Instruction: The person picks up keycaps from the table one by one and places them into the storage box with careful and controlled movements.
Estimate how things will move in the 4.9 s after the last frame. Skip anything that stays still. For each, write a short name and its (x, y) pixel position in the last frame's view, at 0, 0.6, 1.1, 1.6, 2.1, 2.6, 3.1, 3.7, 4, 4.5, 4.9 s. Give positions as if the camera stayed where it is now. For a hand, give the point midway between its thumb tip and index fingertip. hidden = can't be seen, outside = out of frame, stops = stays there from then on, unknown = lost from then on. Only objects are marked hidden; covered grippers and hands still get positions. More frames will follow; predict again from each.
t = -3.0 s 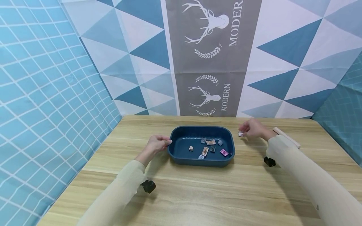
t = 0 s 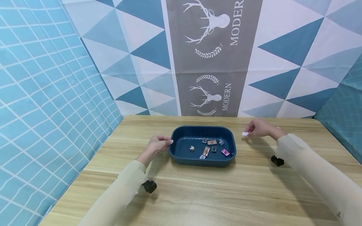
small white keycap: (245, 134) (245, 134) (244, 133) (241, 131) (239, 130) (235, 130) (229, 129) (223, 130) (219, 132) (213, 133) (208, 134)
right hand: (245, 136) (245, 136) (244, 136) (241, 133) (239, 132) (235, 132) (229, 131) (223, 132) (219, 133) (213, 135) (208, 136)

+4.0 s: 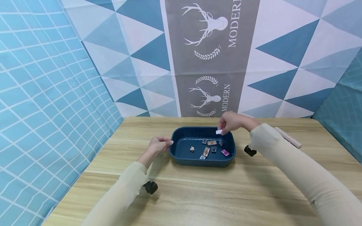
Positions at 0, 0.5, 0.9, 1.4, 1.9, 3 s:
small white keycap: (219, 132) (213, 133) (208, 134) (224, 146) stops
right hand: (218, 133) (213, 135) (208, 136) (207, 135) (218, 133) (245, 131)

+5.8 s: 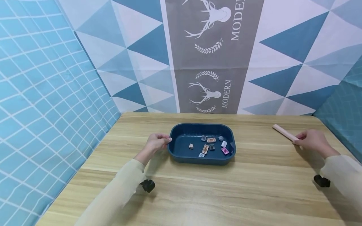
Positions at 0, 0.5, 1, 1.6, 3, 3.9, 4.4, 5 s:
long pale spacebar keycap: hidden hidden (284, 133) (279, 133) (268, 129) (259, 125) (254, 125) (246, 125)

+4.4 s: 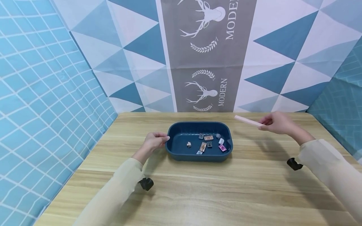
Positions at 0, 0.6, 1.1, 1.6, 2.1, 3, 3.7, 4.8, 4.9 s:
long pale spacebar keycap: (250, 122) (243, 121) (238, 122) (231, 123) (222, 124) (209, 123) (201, 125) (190, 134) (189, 134)
right hand: (258, 128) (251, 127) (246, 127) (239, 127) (230, 127) (217, 124) (208, 126) (193, 130) (191, 130)

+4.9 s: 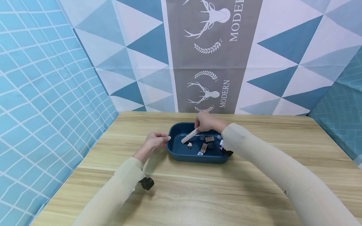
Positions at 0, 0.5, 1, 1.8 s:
long pale spacebar keycap: (191, 135) (196, 140) stops
right hand: (193, 131) (202, 127) (221, 128) (246, 130)

